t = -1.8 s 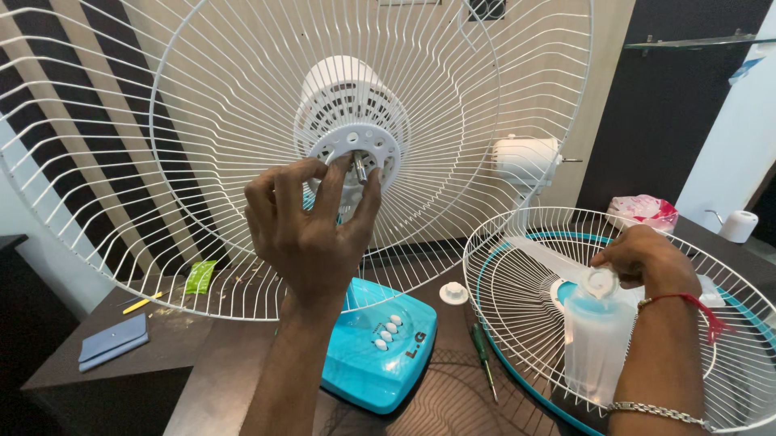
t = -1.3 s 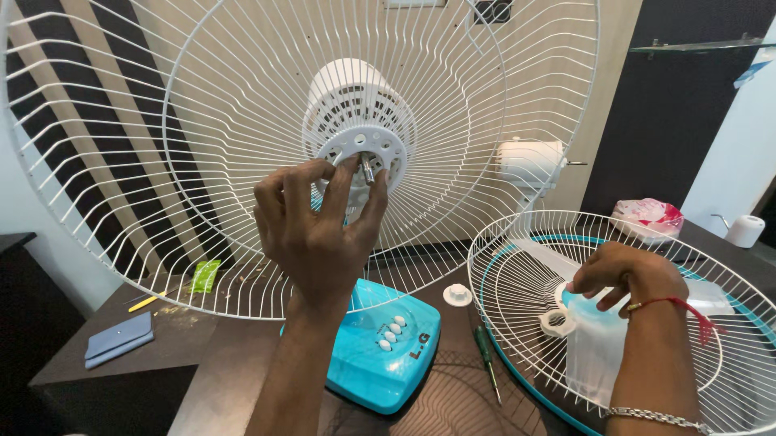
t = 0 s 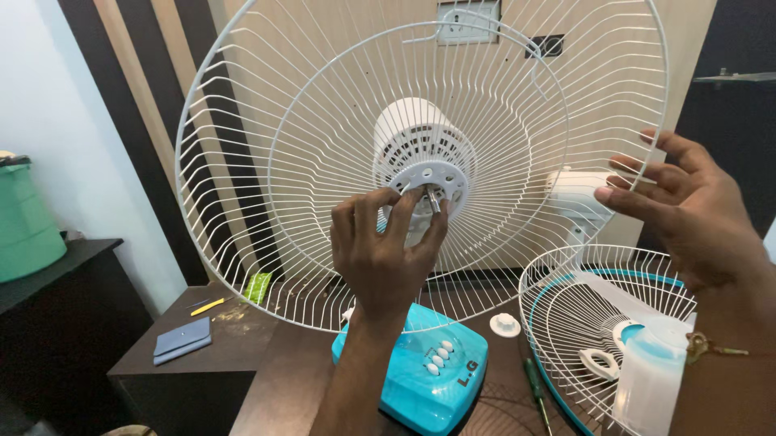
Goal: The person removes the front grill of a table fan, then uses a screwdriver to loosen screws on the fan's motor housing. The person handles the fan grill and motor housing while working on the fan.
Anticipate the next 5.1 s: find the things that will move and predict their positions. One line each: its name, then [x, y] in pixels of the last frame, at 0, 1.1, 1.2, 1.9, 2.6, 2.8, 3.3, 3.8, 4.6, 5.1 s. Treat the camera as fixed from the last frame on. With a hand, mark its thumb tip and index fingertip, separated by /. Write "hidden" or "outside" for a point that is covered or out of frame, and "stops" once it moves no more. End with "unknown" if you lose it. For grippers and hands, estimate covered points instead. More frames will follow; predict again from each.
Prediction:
white wire fan grill: [427, 184] [422, 208] [434, 213] [564, 223] [711, 257] [725, 287] [705, 313] [682, 334] [671, 345] [673, 345]
left hand: [439, 203]/[415, 193] [172, 182]/[243, 173] [183, 205]/[253, 182] [307, 210]/[357, 176] [531, 243]/[535, 198] [540, 267]/[547, 240] [537, 258]/[551, 266] [532, 304]/[517, 276] [539, 328]/[528, 287] [537, 335]/[523, 296]
right hand: [602, 196]/[650, 142] [583, 180]/[593, 175] [603, 177]/[614, 173] [727, 186]/[754, 183] outside outside outside outside outside outside

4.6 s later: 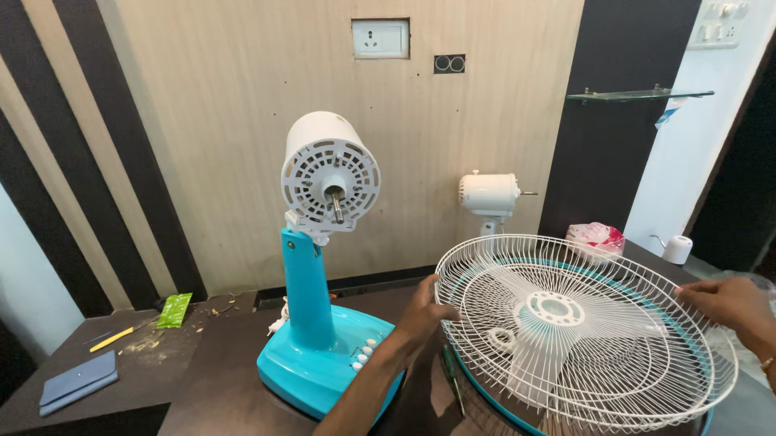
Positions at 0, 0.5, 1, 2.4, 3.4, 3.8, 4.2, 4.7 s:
white wire fan grill: [561, 315] [563, 315] [562, 313] [518, 309] stops
green screwdriver: [452, 373] [452, 373] [452, 373] [452, 373] [428, 341] [420, 331] [457, 253] [456, 170]
left hand: [455, 315]/[445, 278] [456, 321]/[443, 287] [462, 306]/[438, 270] [251, 186]/[242, 172] [309, 223]/[299, 184] [311, 223]/[300, 184] stops
right hand: [677, 292]/[685, 295] [676, 297]/[683, 296] [662, 279]/[675, 277] [449, 247]/[455, 235] [454, 371]/[459, 357] [429, 351]/[427, 320] [460, 255]/[465, 236] [467, 160]/[458, 157]

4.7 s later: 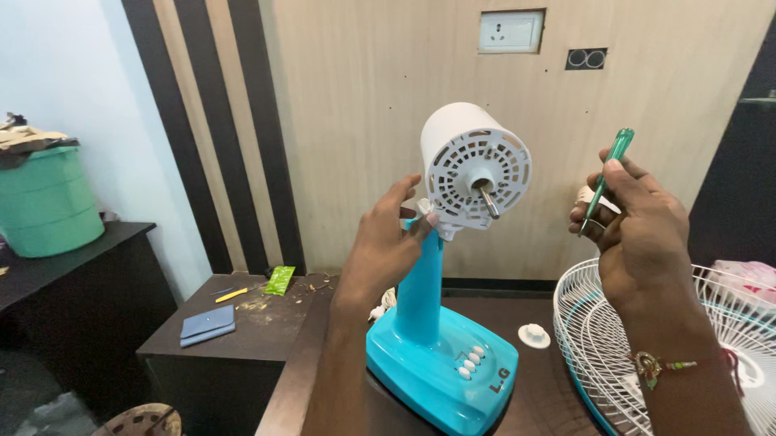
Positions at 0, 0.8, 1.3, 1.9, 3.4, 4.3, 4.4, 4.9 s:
green screwdriver: [607, 176] [526, 182] [534, 180] [551, 176] [640, 202] [590, 214] [596, 211] [565, 220]
left hand: [435, 215]/[417, 175] [453, 249]/[425, 222] [454, 269]/[446, 230] [447, 291]/[440, 229] [464, 177]/[432, 135] [492, 199]/[434, 137] [487, 202]/[440, 147] [489, 197]/[443, 138]
right hand: [618, 165]/[602, 161] [511, 205]/[525, 196] [521, 204]/[538, 195] [538, 198]/[552, 187] [609, 197]/[609, 182] [551, 212]/[546, 198] [550, 200]/[547, 188] [514, 218]/[532, 189]

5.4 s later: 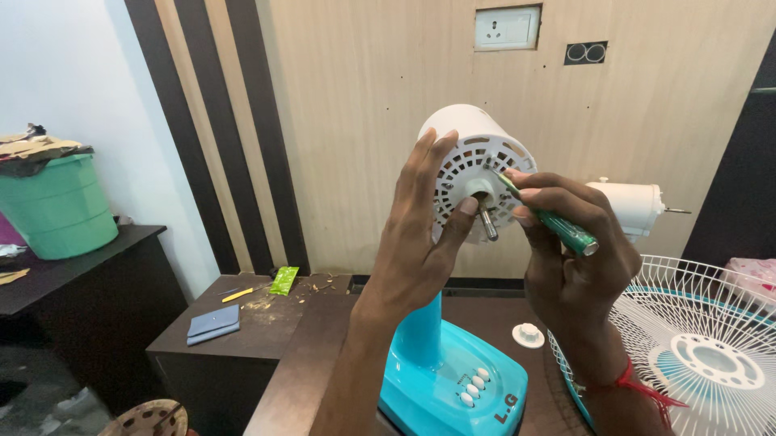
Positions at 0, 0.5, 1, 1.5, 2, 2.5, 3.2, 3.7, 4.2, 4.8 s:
green screwdriver: [548, 216] [545, 215] [541, 210] [540, 210] [517, 210] [520, 205] [528, 208] [529, 206] [525, 212] [530, 220]
right hand: [516, 204]/[535, 197] [514, 203]/[531, 197] [510, 203]/[543, 193] [520, 212]/[610, 219] [511, 233]/[549, 231] [519, 228]/[558, 231] [524, 229]/[587, 229] [541, 225]/[561, 229] [519, 235]/[570, 243] [507, 235]/[562, 243]

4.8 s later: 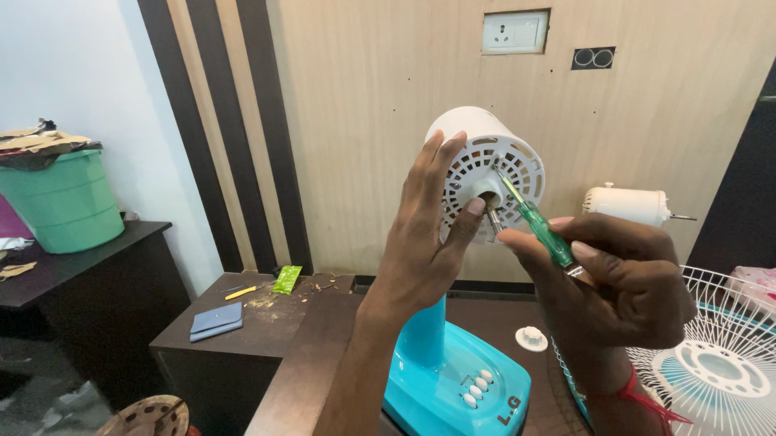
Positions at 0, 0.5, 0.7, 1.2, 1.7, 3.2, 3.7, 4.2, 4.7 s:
green screwdriver: [538, 224] [533, 208] [525, 200] [541, 216] [532, 216] [527, 215] [537, 211] [527, 215] [538, 207]
right hand: [515, 239]/[571, 247] [527, 226]/[574, 228] [522, 217]/[556, 215] [524, 226]/[603, 223] [522, 230]/[569, 228] [519, 234]/[572, 240] [523, 232]/[573, 239] [526, 233]/[561, 236] [521, 233]/[577, 236]

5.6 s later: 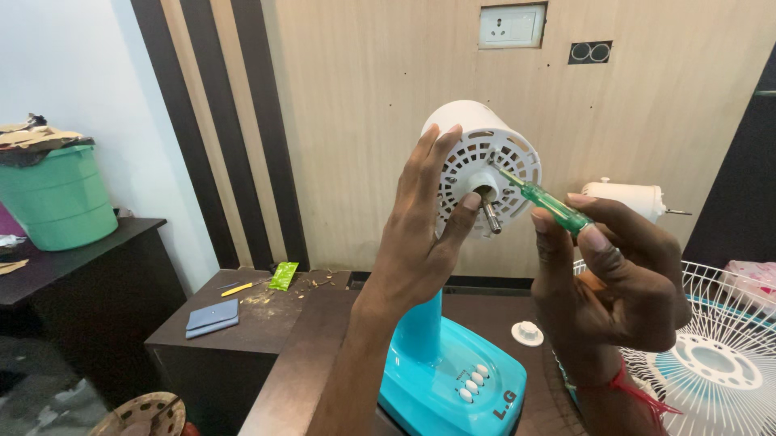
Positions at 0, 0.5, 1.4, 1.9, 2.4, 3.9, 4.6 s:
green screwdriver: [543, 201] [542, 202] [560, 187] [556, 188] [546, 200] [545, 204] [533, 204]
left hand: [479, 198]/[451, 131] [479, 198]/[454, 131] [476, 193]/[450, 136] [478, 193]/[468, 144] [480, 195]/[482, 147] stops
right hand: [540, 218]/[591, 232] [529, 222]/[585, 232] [572, 211]/[623, 202] [563, 214]/[622, 218] [551, 229]/[595, 234] [549, 228]/[593, 232] [534, 232]/[574, 230]

